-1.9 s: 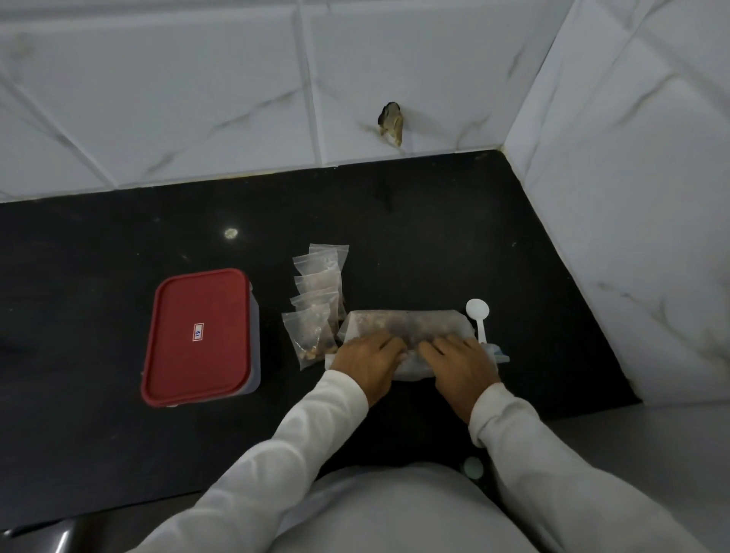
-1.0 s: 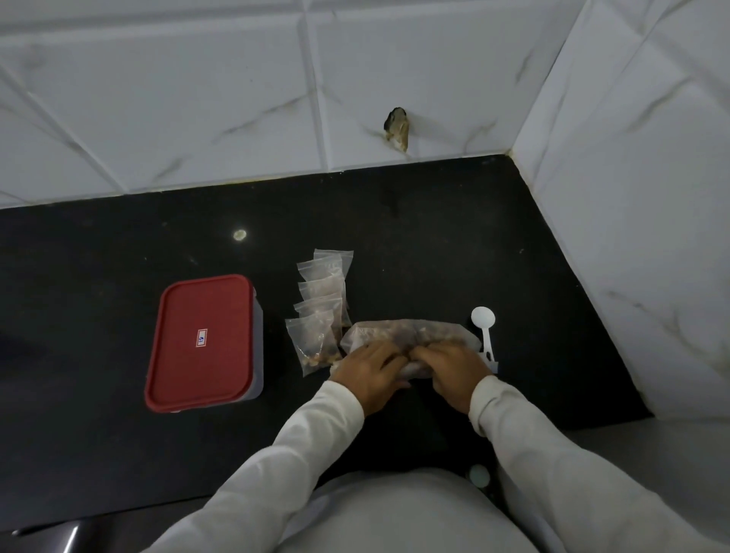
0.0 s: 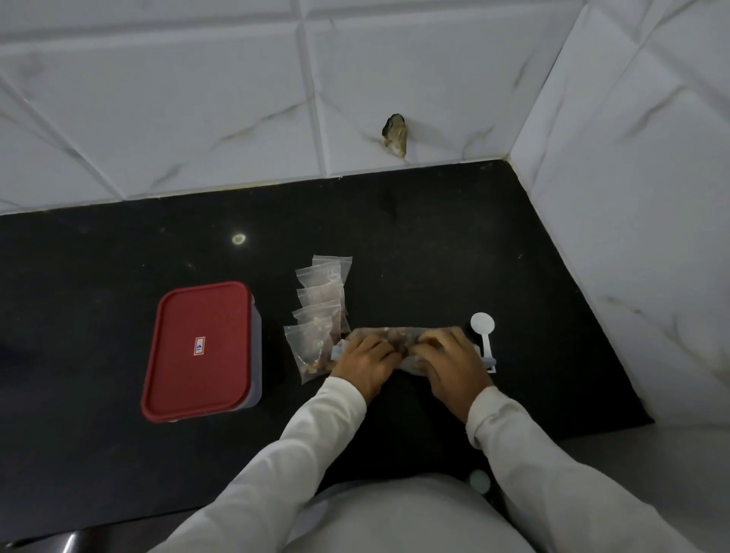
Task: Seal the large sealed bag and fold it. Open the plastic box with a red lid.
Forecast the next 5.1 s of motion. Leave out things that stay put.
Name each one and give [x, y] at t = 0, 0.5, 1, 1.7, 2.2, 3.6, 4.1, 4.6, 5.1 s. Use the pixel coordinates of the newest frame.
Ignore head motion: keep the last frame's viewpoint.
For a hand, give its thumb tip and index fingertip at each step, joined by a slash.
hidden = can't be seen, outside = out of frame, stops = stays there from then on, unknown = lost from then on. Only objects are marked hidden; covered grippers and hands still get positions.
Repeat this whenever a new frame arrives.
large translucent bag of nuts: [411, 349] [411, 345] [413, 339] [416, 334] [414, 336] [334, 355] stops
red plastic lid: [198, 349] [198, 349] [198, 349] [198, 349] [198, 349] [198, 349] [195, 345] [191, 343] [166, 278]
left hand: [381, 390]/[392, 374] [403, 350]/[399, 318] [398, 347]/[398, 325] [401, 341]/[391, 324] [405, 341]/[399, 327] [147, 398]/[159, 380] [144, 403]/[160, 381] [142, 393]/[145, 355] [170, 390]/[168, 347]
right hand: [426, 360]/[415, 354] [428, 359]/[414, 352] [423, 355]/[417, 330] [413, 337]/[416, 336] [416, 334]/[425, 325] [139, 423]/[161, 386] [140, 406]/[160, 391] [143, 399]/[154, 383] [144, 296]/[158, 293]

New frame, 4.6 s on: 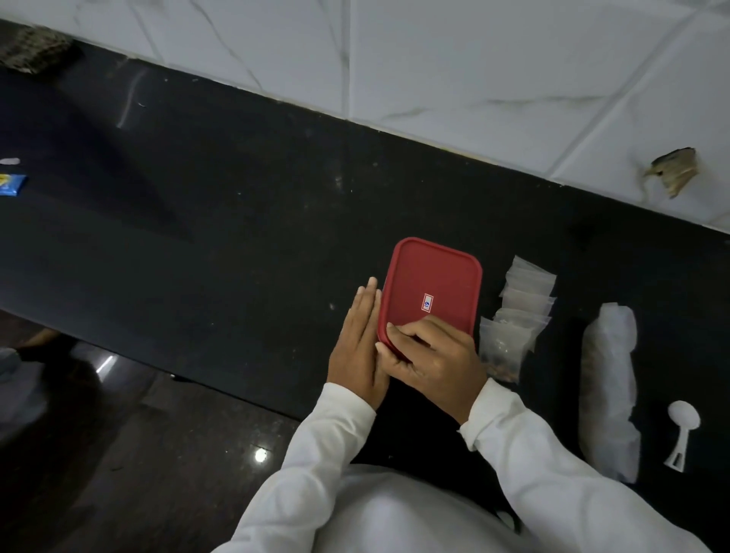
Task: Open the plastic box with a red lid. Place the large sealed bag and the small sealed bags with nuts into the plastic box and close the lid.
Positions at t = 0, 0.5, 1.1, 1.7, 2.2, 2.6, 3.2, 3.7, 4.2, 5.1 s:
large translucent bag of nuts: [609, 391] [609, 391] [609, 391] [609, 391] [609, 391] [609, 391] [609, 391] [644, 397] [652, 411] [462, 266]
red plastic lid: [429, 301] [473, 239] [554, 229] [364, 264] [322, 287] [324, 293] stops
left hand: [385, 329]/[378, 290] [392, 334]/[391, 290] [398, 316]/[396, 273] [322, 263]/[318, 249] [284, 289]/[280, 272] [272, 294]/[280, 278] [452, 276]/[464, 260] [612, 385]/[597, 367] [626, 381]/[608, 375] [453, 247]/[442, 237]
right hand: [384, 335]/[392, 324] [487, 257]/[487, 257] [674, 200]/[654, 243] [399, 313]/[404, 274] [316, 317]/[340, 286] [317, 321]/[344, 289] [465, 297]/[490, 258] [605, 391]/[648, 375] [621, 402]/[621, 390] [448, 265]/[473, 246]

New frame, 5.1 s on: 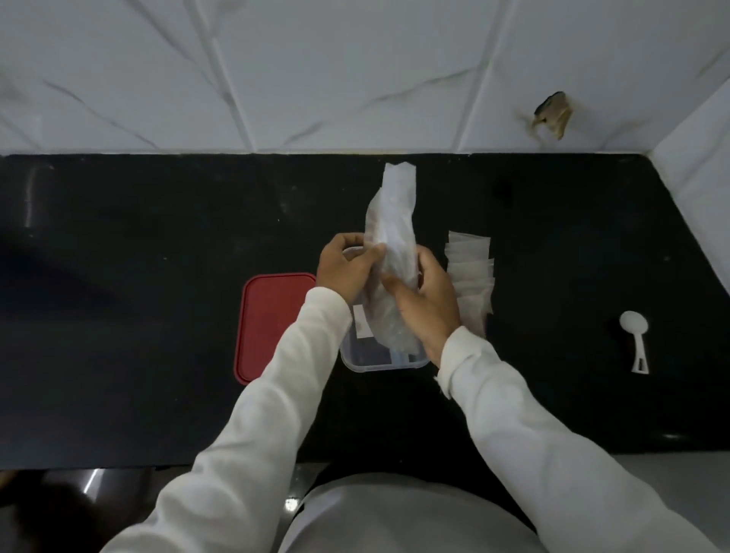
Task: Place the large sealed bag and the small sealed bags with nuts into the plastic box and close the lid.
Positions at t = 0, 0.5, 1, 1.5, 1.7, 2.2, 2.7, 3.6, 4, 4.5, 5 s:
large translucent bag of nuts: [392, 262] [390, 279] [389, 294] [383, 310] [386, 307] [383, 305] [388, 310] [386, 303] stops
pair of small nut bags: [473, 311] [473, 311] [473, 311] [473, 311] [473, 311] [473, 311] [473, 311] [466, 316] [467, 317] [492, 321] [468, 283]
left hand: [382, 245]/[371, 239] [387, 234]/[361, 218] [366, 269]/[376, 274] [356, 300]/[358, 265] [375, 329]/[370, 280] [383, 330]/[380, 282] [395, 306]/[392, 268] [475, 338]/[432, 310] [456, 332]/[428, 303] [489, 328]/[474, 312] [464, 274]/[459, 281]
right hand: [381, 264]/[399, 239] [382, 289]/[406, 251] [382, 269]/[400, 211] [384, 324]/[379, 286] [372, 311]/[370, 269] [371, 321]/[371, 271] [403, 310]/[401, 283] [477, 336]/[487, 316] [477, 332]/[483, 315] [502, 326]/[502, 311] [485, 275]/[474, 285]

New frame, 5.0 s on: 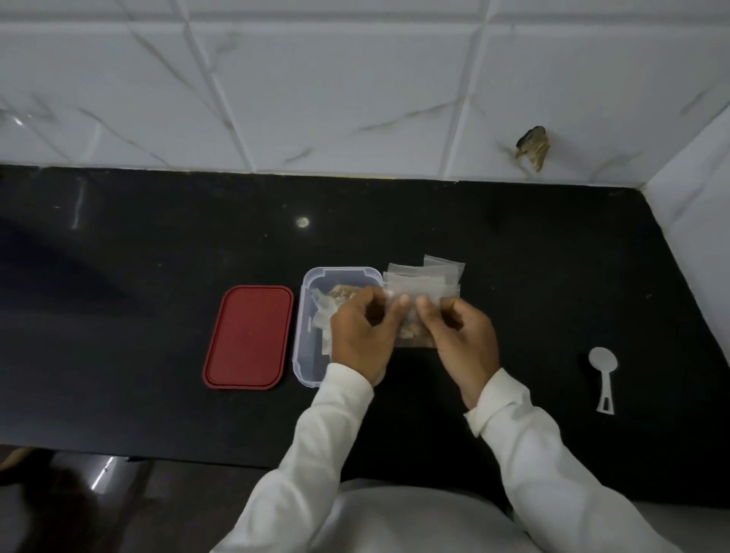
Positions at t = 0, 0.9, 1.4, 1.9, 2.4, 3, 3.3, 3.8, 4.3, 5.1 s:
pair of small nut bags: [413, 306] [343, 328] [343, 327] [343, 325] [332, 337] [332, 337] [332, 337] [332, 337] [332, 337] hidden
pair of small nut bags: [448, 283] [448, 283] [448, 283] [448, 283] [448, 283] [438, 302] [442, 314] [473, 319] [428, 311] [352, 329]
left hand: [405, 297]/[401, 303] [324, 341]/[318, 295] [337, 356]/[342, 320] [347, 345]/[343, 301] [456, 323]/[450, 288] [427, 308]/[414, 282] [428, 311]/[429, 295] [476, 313]/[468, 304] [427, 288]/[421, 295] [327, 333]/[332, 322]
right hand: [422, 299]/[417, 308] [336, 334]/[354, 322] [339, 358]/[340, 318] [350, 347]/[345, 312] [462, 324]/[471, 306] [447, 306]/[452, 292] [449, 312]/[452, 308] [482, 309]/[481, 310] [432, 318]/[429, 304] [336, 360]/[356, 327]

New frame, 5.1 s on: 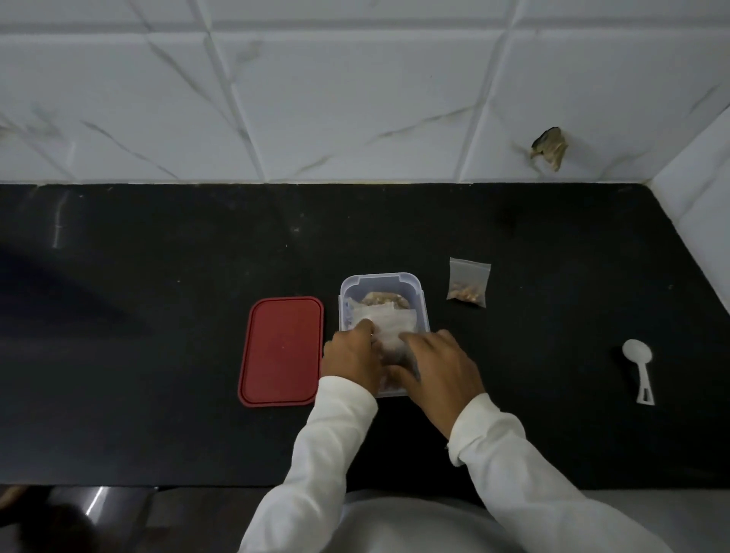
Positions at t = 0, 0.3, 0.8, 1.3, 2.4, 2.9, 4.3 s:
single small nut bag: [468, 283] [468, 283] [468, 283] [468, 283] [473, 280] [479, 291] [389, 345]
left hand: [370, 342]/[371, 331] [378, 374]/[373, 316] [396, 374]/[390, 333] [393, 373]/[392, 333] [461, 286]/[445, 270] [471, 293]/[473, 290] [377, 372]/[372, 337]
right hand: [386, 369]/[400, 334] [386, 376]/[396, 354] [393, 376]/[388, 335] [411, 380]/[397, 362] [481, 292]/[487, 276] [490, 290]/[488, 287] [389, 356]/[401, 301]

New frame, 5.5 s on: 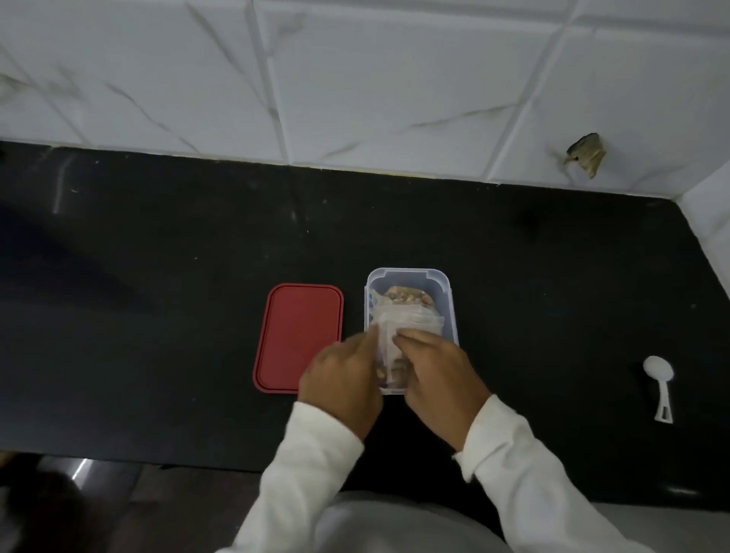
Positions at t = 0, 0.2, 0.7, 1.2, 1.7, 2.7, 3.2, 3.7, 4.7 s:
red plastic lid: [299, 337] [299, 337] [303, 336] [308, 331] [384, 314] [408, 329] [407, 325] [409, 328] [407, 321]
left hand: [372, 361]/[381, 333] [297, 349]/[293, 325] [261, 340]/[251, 325] [297, 330]/[291, 323] [352, 303]/[346, 280] [374, 312]/[366, 303] [377, 292]/[365, 259] [406, 285]/[384, 262] [412, 299]/[395, 262]
right hand: [406, 367]/[392, 344] [342, 346]/[336, 314] [299, 373]/[315, 339] [294, 315]/[310, 313] [427, 270]/[423, 256] [450, 295]/[454, 288] [440, 303]/[453, 262] [428, 292]/[442, 264] [419, 303]/[437, 268]

